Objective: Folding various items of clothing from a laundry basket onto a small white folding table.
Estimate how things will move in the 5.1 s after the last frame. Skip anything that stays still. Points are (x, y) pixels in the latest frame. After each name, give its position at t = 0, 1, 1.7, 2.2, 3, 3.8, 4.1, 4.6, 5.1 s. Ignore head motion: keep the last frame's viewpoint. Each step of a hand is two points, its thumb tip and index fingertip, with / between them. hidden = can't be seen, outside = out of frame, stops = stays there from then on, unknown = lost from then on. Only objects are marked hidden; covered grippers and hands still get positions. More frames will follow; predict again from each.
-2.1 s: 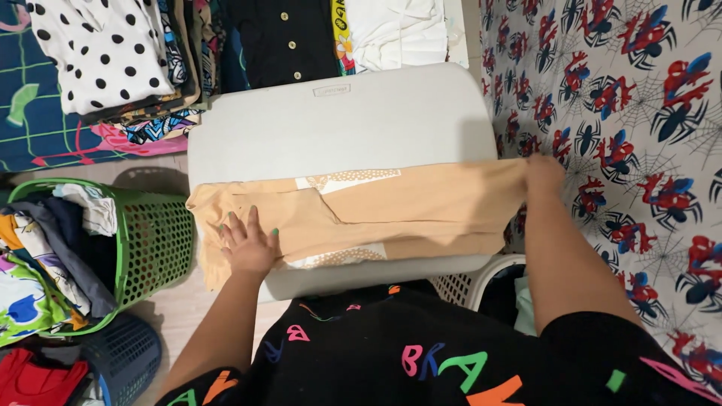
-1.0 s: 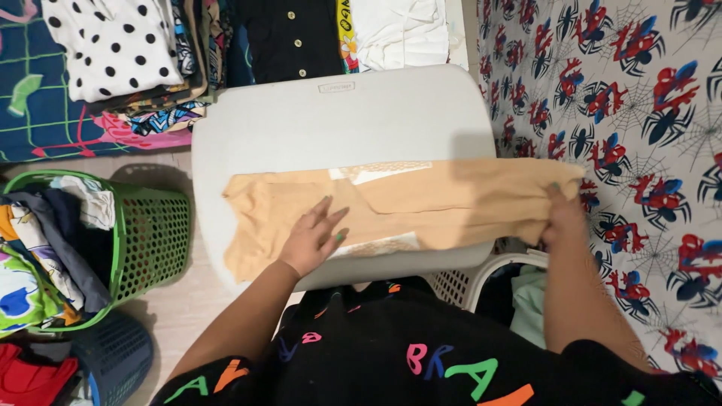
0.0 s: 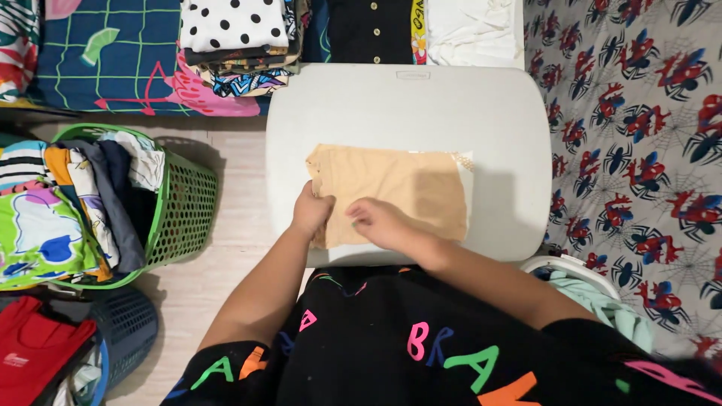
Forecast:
peach garment with white dotted print: (390, 194) (382, 204) (345, 189) (325, 186) (321, 172) (262, 152) (226, 70) outside (251, 22)
left hand: (335, 195)/(328, 183) (378, 237)/(373, 203) (319, 169)/(356, 152) (261, 163)/(315, 146) (261, 169)/(309, 144) (188, 136)/(247, 114) (133, 32)/(193, 19) outside outside
right hand: (361, 227)/(353, 215) (446, 194)/(444, 190) (350, 272)/(318, 251) (387, 147)/(373, 134) (361, 136)/(346, 108) (310, 114)/(304, 83) (272, 32)/(264, 2) outside (287, 18)/outside

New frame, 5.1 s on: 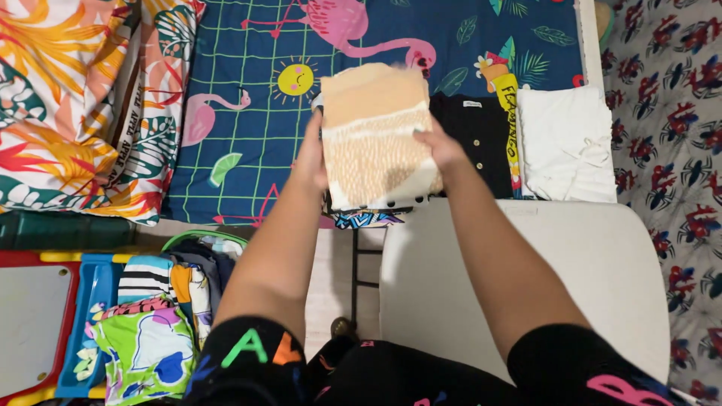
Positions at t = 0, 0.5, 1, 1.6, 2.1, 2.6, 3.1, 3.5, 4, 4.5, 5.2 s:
peach garment with white dotted print: (377, 135) (379, 131) (393, 115) stops
left hand: (320, 113)/(354, 116) (353, 190)/(340, 160) (377, 237)/(368, 202) (482, 318)/(491, 282) outside/(681, 366) outside outside outside outside outside outside
right hand: (413, 134)/(415, 107) (420, 189)/(415, 168) (455, 214)/(467, 188) (538, 304)/(553, 280) outside outside outside outside outside outside outside

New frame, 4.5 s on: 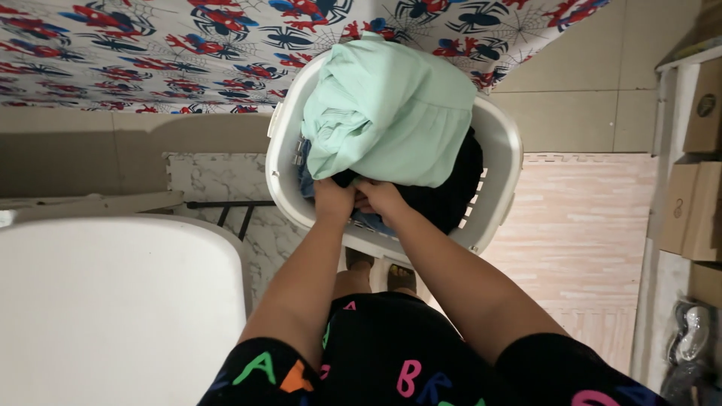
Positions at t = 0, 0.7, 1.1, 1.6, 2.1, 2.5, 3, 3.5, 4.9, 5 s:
black pleated skirt: (423, 198) (384, 199) (356, 204) (188, 310) outside outside outside outside outside outside
left hand: (352, 183)/(329, 169) (394, 236)/(384, 214) (356, 281)/(355, 255) (17, 382)/(141, 289) outside outside outside outside outside outside
right hand: (358, 182)/(357, 187) (386, 177)/(370, 189) (389, 203)/(380, 194) (291, 373)/(249, 322) (218, 386)/(182, 328) outside outside outside outside outside

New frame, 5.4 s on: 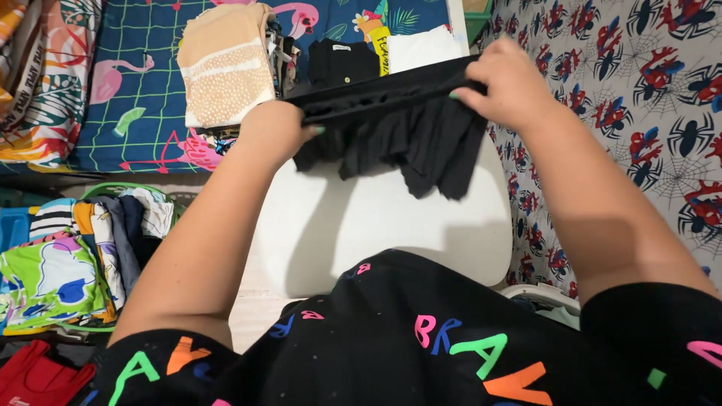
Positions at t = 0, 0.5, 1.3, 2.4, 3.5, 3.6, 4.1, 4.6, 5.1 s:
black pleated skirt: (393, 126) (403, 156) (408, 152) (378, 171) (394, 166) (385, 163) (400, 163) (389, 137) (380, 216)
left hand: (310, 134)/(293, 130) (328, 129)/(313, 113) (330, 131)/(317, 123) (387, 141)/(381, 148) (363, 149)/(348, 130) (366, 135)/(346, 123) (364, 160)/(368, 142) (358, 125)/(357, 100) (348, 282)/(374, 272)
right hand: (460, 99)/(468, 84) (483, 96)/(483, 51) (507, 81)/(495, 84) (407, 145)/(411, 141) (434, 115)/(427, 101) (433, 105)/(428, 91) (420, 136)/(410, 108) (423, 127)/(424, 102) (425, 270)/(419, 265)

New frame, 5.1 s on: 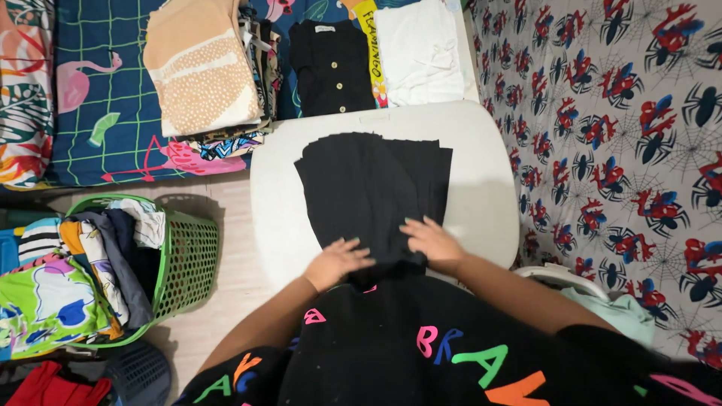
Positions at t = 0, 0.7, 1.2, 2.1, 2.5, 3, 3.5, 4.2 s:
black pleated skirt: (375, 201) (383, 212) (378, 180) (387, 148) (392, 143) (376, 150) (366, 161) (395, 185)
left hand: (344, 269)/(370, 258) (346, 288)/(369, 285) (313, 219)/(295, 221) (306, 182)/(299, 183) (334, 192)/(290, 183) (328, 202)/(291, 198) (313, 213)/(304, 202) (420, 209)/(399, 181)
right hand: (422, 253)/(416, 249) (421, 285)/(408, 272) (432, 180)/(445, 162) (445, 178)/(453, 180) (455, 192)/(465, 184) (432, 181)/(436, 159) (351, 204)/(347, 180) (420, 195)/(413, 200)

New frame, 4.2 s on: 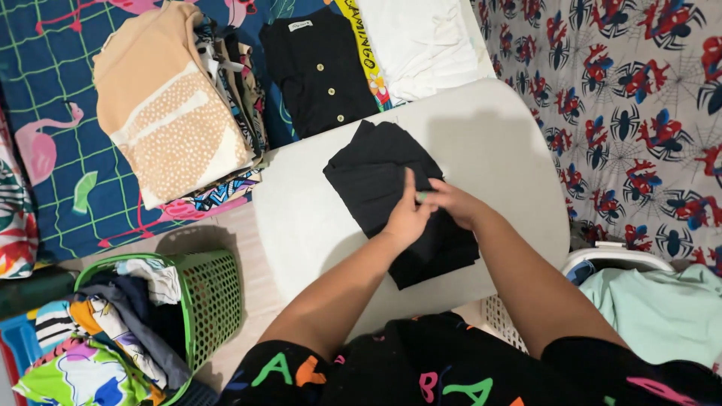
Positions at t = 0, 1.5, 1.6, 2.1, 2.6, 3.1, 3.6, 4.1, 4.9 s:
black pleated skirt: (397, 203) (392, 181) (395, 174) (409, 33) (396, 16) outside stops
left hand: (425, 205)/(402, 172) (370, 208)/(367, 204) (370, 205)/(365, 198) (383, 52)/(375, 35) (387, 81)/(375, 57) (384, 92)/(373, 79) (415, 183)/(408, 144) (483, 228)/(494, 187) (605, 354)/(637, 330)
right hand: (426, 188)/(418, 191) (403, 207)/(410, 192) (405, 204)/(409, 182) (427, 50)/(437, 20) (419, 49)/(430, 19) (438, 75)/(453, 53) (473, 173)/(486, 152) (572, 247)/(595, 227) outside

